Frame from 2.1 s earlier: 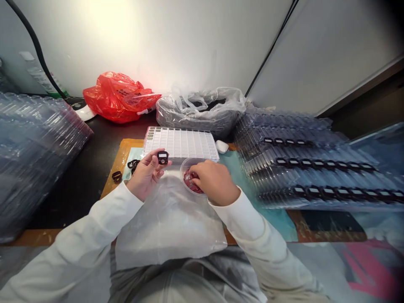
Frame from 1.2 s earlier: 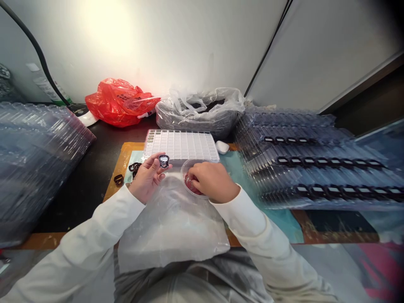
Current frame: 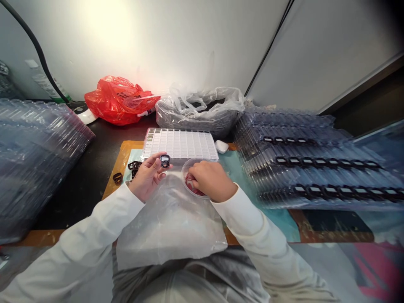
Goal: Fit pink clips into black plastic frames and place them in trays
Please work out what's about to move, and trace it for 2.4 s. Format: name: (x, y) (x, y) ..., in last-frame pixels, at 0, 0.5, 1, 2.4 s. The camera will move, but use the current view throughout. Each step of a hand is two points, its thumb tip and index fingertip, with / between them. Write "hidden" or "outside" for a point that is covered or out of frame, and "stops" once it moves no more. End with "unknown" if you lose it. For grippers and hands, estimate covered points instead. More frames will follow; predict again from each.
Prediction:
black plastic frame: (165, 161) (166, 161) (166, 161) (173, 171)
left hand: (162, 158)/(165, 154) (164, 157)/(165, 154) (164, 158)/(166, 155) (170, 170)/(173, 163)
right hand: (195, 178)/(195, 179) (198, 177)/(194, 178) (197, 171)/(192, 173) (181, 168)/(176, 168)

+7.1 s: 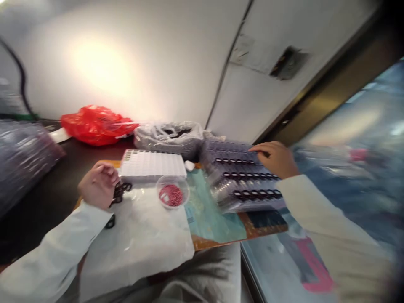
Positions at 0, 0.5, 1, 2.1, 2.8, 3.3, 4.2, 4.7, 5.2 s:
black plastic frame: hidden (125, 188) (137, 188) (124, 165) (112, 163) (118, 166) (138, 178) (136, 177) (132, 171)
left hand: (105, 169)/(107, 170) (125, 190)/(125, 190) (136, 191)/(135, 194) (117, 161)/(126, 167) (107, 162)/(116, 159) (113, 166)/(121, 164) (134, 176)/(139, 171) (134, 175)/(137, 172) (130, 172)/(133, 169)
right hand: (256, 152)/(247, 152) (161, 199)/(152, 204) (145, 189)/(144, 182) (123, 158)/(118, 159) (124, 160)/(125, 158) (128, 149)/(127, 149) (140, 173)/(136, 174) (138, 177)/(134, 178) (175, 189)/(171, 195)

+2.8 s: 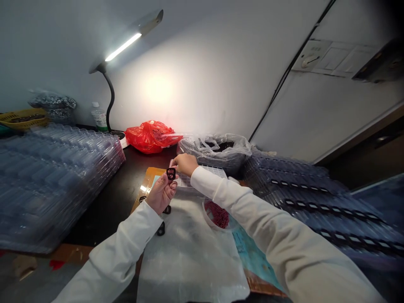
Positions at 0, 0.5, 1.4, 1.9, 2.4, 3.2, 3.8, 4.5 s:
black plastic frame: (171, 173) (176, 177) (190, 191) (190, 189) (186, 183) (192, 189) (202, 201) (202, 202)
left hand: (168, 173)/(172, 169) (173, 177)/(176, 174) (189, 189)/(190, 183) (189, 188)/(188, 183) (187, 185)/(185, 181) (193, 191)/(191, 185) (202, 203)/(202, 195) (204, 206)/(203, 196)
right hand: (173, 169)/(173, 167) (180, 161)/(179, 159) (193, 186)/(190, 187) (193, 191)/(188, 190) (226, 209)/(223, 215) (215, 207)/(212, 208) (206, 199)/(206, 198) (206, 200)/(205, 200)

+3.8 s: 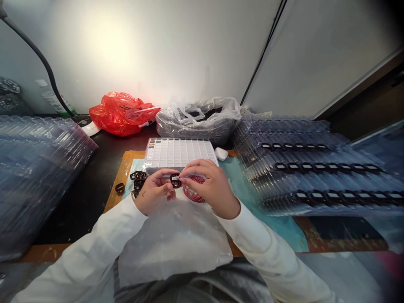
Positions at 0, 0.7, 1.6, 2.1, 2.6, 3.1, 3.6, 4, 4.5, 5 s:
right hand: (180, 178)/(180, 177) (180, 179)/(179, 180) (185, 180)/(176, 178) (184, 181)/(175, 178) (180, 180)/(177, 182) (180, 181)/(178, 183) (182, 181)/(180, 184) (181, 183)/(175, 184) (185, 183)/(173, 181) (185, 182)/(174, 180)

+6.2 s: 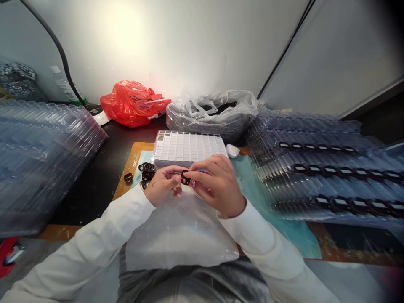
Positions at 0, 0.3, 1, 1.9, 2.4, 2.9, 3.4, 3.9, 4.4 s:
left hand: (182, 176)/(188, 173) (183, 176)/(188, 172) (184, 178)/(183, 168) (170, 163)/(180, 167) (174, 164)/(184, 169) (125, 151)/(136, 160) (103, 148)/(115, 155) stops
right hand: (196, 177)/(187, 177) (197, 176)/(186, 176) (185, 181)/(185, 181) outside/(403, 153) (384, 153)/(378, 154) (310, 134)/(300, 130) (143, 169)/(148, 170) (147, 169)/(152, 169) (145, 170)/(147, 170)

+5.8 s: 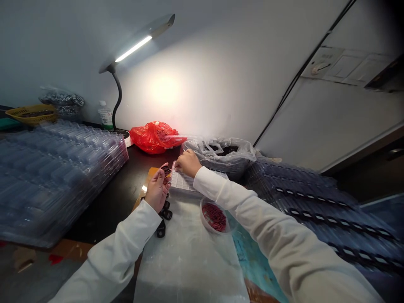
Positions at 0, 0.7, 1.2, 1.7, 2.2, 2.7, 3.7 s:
black plastic frame: (167, 171) (188, 188) (191, 191) (191, 189) (191, 190) (191, 189) (190, 187)
left hand: (164, 169)/(166, 164) (186, 185)/(191, 186) (189, 187)/(194, 188) (189, 186)/(193, 188) (189, 187)/(194, 187) (188, 186)/(192, 186) (188, 186)/(191, 180)
right hand: (177, 167)/(175, 168) (190, 185)/(189, 187) (191, 186)/(193, 192) (197, 184)/(192, 187) (194, 184)/(195, 190) (191, 185)/(192, 190) (216, 214)/(213, 213)

